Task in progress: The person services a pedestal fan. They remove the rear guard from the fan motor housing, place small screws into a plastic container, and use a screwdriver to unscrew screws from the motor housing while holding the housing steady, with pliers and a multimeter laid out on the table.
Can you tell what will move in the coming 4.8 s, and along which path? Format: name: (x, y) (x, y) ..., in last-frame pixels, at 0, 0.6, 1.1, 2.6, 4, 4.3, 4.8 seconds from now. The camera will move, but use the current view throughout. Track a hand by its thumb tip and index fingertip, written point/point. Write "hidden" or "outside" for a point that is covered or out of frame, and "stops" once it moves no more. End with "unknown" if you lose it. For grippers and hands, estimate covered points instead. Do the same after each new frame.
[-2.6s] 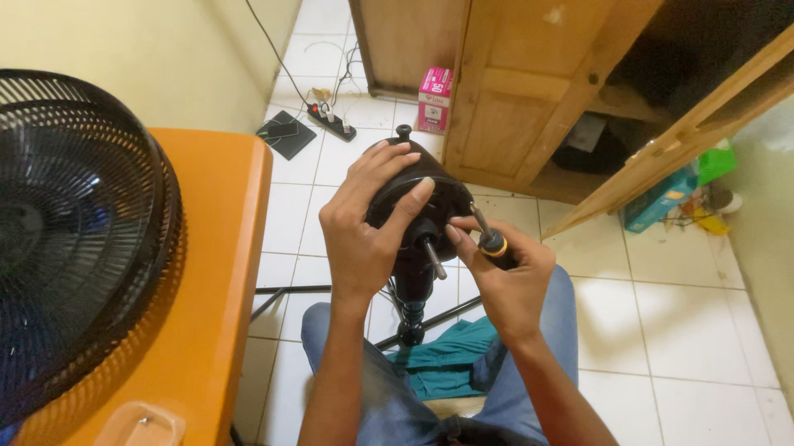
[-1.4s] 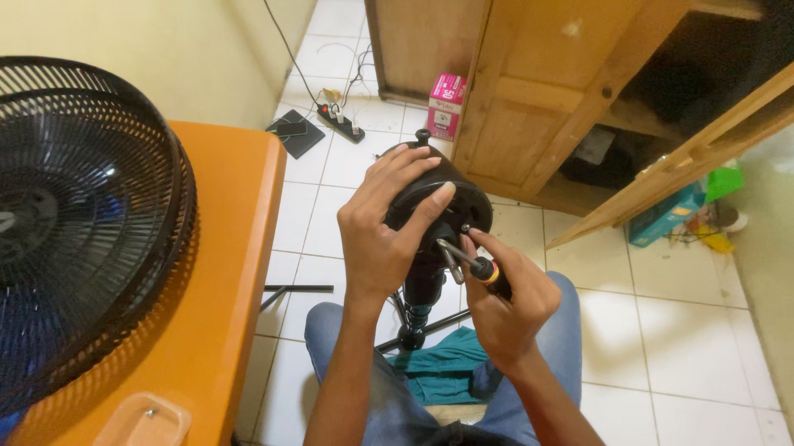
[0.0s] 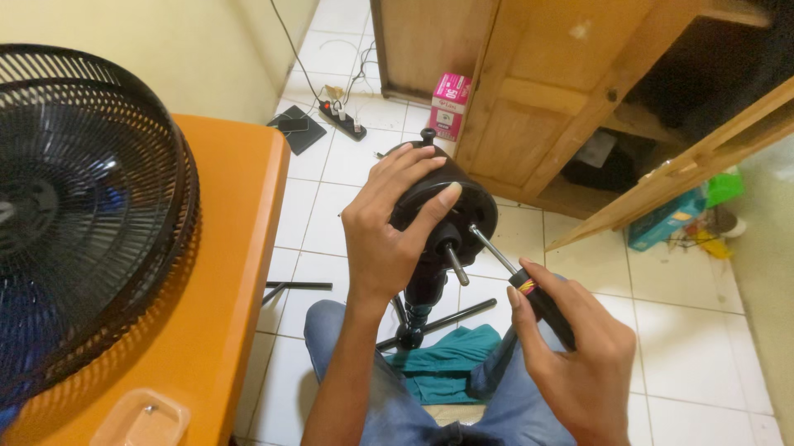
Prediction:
right hand: (513, 294)/(528, 261) (500, 295)/(522, 250) (506, 291)/(533, 267) (517, 290)/(546, 279) (521, 305)/(542, 280) (519, 291)/(540, 278) (532, 290)/(548, 277)

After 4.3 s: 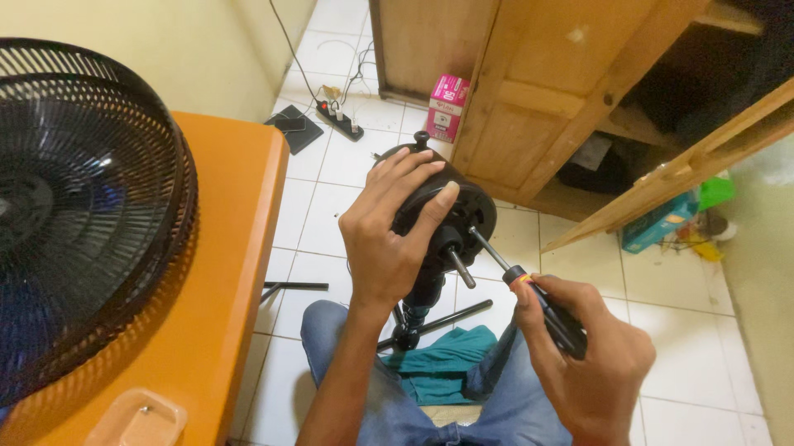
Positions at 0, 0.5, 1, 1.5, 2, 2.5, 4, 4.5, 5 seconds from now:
right hand: (519, 291)/(541, 279) (532, 291)/(548, 278) (523, 306)/(548, 291) (548, 301)/(585, 301) (533, 300)/(579, 295) (545, 308)/(589, 293) (550, 295)/(612, 285) (548, 313)/(586, 298) (548, 303)/(587, 297)

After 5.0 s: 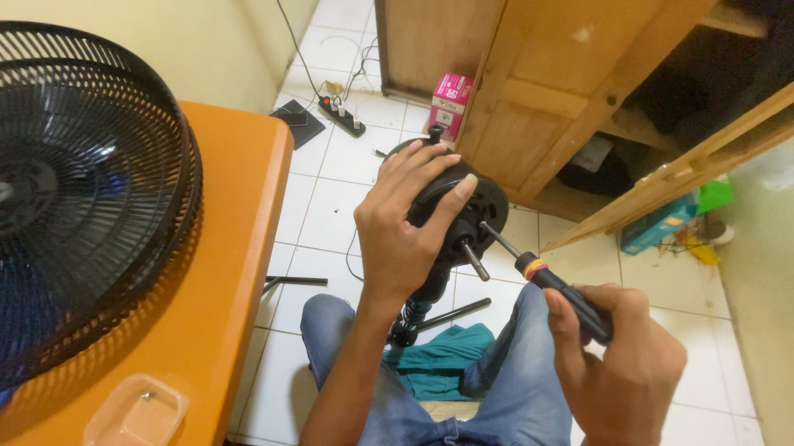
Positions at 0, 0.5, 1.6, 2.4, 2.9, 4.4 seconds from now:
left hand: (465, 185)/(450, 158) (463, 183)/(449, 157) (470, 199)/(475, 181) (460, 202)/(468, 190) (462, 201)/(467, 187) (462, 200)/(463, 173)
right hand: (550, 297)/(589, 292) (548, 299)/(585, 288) (534, 305)/(578, 284) (525, 306)/(587, 268) (541, 292)/(585, 279) (537, 301)/(573, 281)

